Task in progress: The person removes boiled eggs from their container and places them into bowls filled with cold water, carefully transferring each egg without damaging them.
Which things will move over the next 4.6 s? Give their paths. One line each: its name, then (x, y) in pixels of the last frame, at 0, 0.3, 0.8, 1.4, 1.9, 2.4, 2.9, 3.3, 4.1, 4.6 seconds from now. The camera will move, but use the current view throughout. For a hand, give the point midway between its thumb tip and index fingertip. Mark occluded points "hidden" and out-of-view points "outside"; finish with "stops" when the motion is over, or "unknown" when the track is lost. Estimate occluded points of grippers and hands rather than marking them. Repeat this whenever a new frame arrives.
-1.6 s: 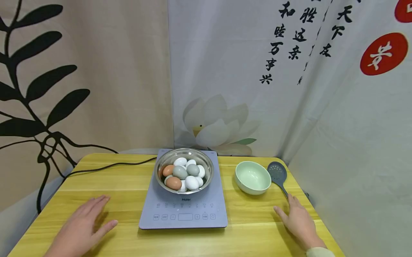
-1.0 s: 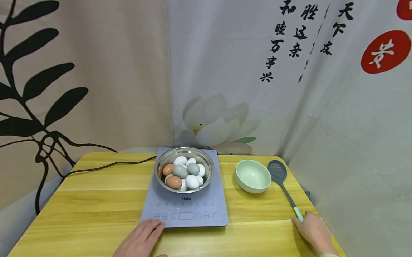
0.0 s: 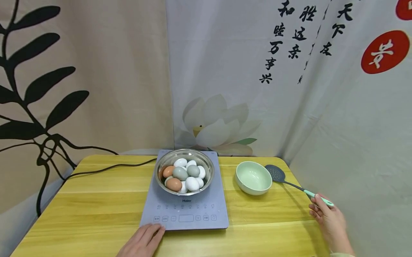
gray slotted spoon with mint handle: (295, 186) (293, 186) (296, 178) (265, 157) (227, 163) (222, 168) (221, 171) (226, 170) (269, 169) (281, 184)
gray-green egg: (193, 171) (193, 171) (193, 171) (193, 171) (193, 171) (193, 171) (192, 172) (194, 171) (235, 161) (250, 177)
right hand: (312, 195) (307, 189) (310, 182) (280, 160) (237, 168) (230, 174) (231, 175) (239, 167) (285, 169) (292, 183)

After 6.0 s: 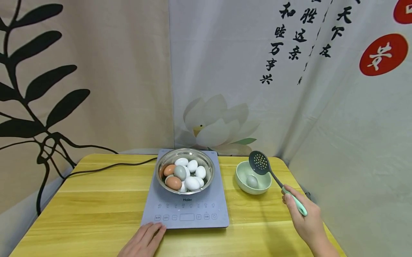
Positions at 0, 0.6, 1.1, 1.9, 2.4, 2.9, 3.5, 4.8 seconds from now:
gray slotted spoon with mint handle: (276, 179) (242, 170) (227, 179) (228, 175) (227, 175) (227, 175) (245, 168) (271, 185)
white egg: (192, 183) (192, 183) (192, 183) (192, 183) (190, 185) (191, 183) (207, 165) (243, 177)
right hand: (281, 191) (258, 181) (241, 190) (247, 181) (245, 176) (245, 171) (265, 165) (281, 186)

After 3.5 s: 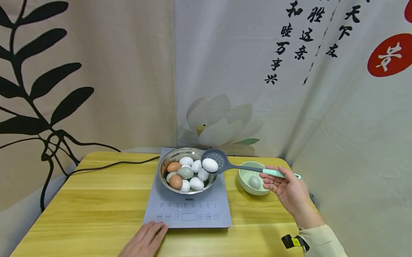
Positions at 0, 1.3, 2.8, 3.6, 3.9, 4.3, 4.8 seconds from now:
gray slotted spoon with mint handle: (248, 168) (274, 186) (275, 179) (217, 174) (214, 176) (215, 176) (220, 176)
white egg: (210, 165) (246, 178) stops
right hand: (268, 167) (285, 187) (281, 189) (227, 184) (225, 187) (228, 181) (237, 173)

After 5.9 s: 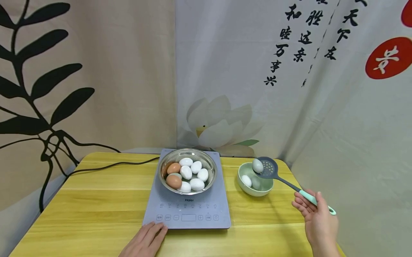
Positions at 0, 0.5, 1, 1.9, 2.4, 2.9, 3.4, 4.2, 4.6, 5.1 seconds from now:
gray slotted spoon with mint handle: (290, 185) (289, 189) (282, 188) (280, 180) (209, 184) (200, 188) (217, 184) (280, 183) (279, 184) (276, 184)
gray-green egg: (257, 166) (261, 173) (260, 175) (255, 178) stops
brown egg: (174, 181) (174, 181) (174, 181) (174, 181) (174, 181) (172, 181) (177, 178) (251, 167) (251, 169) (251, 172)
right hand: (306, 187) (297, 192) (285, 194) (283, 190) (221, 199) (213, 201) (236, 182) (294, 185) (288, 187) (285, 188)

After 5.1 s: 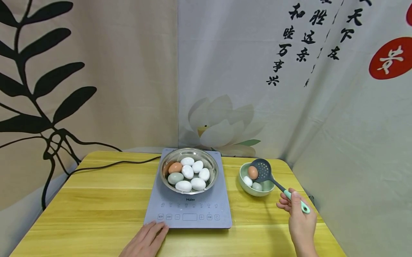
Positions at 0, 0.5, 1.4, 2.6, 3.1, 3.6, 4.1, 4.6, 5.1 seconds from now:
gray slotted spoon with mint handle: (278, 185) (279, 185) (226, 178) (211, 189) (211, 188) (215, 184) (216, 183) (254, 174) (285, 187)
white egg: (183, 186) (183, 186) (183, 186) (183, 186) (182, 185) (178, 183) (176, 178) (217, 160) (254, 172)
right hand: (287, 189) (287, 189) (240, 193) (223, 204) (225, 196) (230, 185) (234, 180) (273, 178) (298, 190)

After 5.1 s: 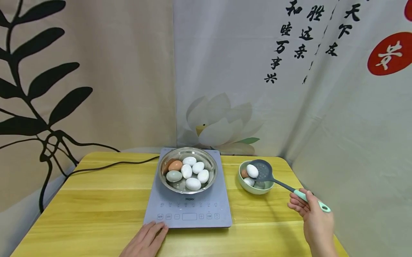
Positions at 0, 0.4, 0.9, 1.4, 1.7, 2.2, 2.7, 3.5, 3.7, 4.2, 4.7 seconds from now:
gray slotted spoon with mint handle: (284, 186) (276, 185) (263, 188) (270, 186) (270, 175) (204, 181) (192, 185) (198, 195) (205, 191) (212, 185) (239, 175)
white egg: (252, 171) (247, 172) (245, 174) stops
gray-green egg: (174, 176) (174, 176) (174, 176) (174, 176) (174, 176) (174, 176) (174, 176) (178, 183) (180, 183) (176, 182) (202, 163)
right hand: (297, 188) (285, 189) (264, 197) (270, 197) (275, 190) (211, 197) (195, 205) (204, 211) (215, 206) (227, 186) (257, 179)

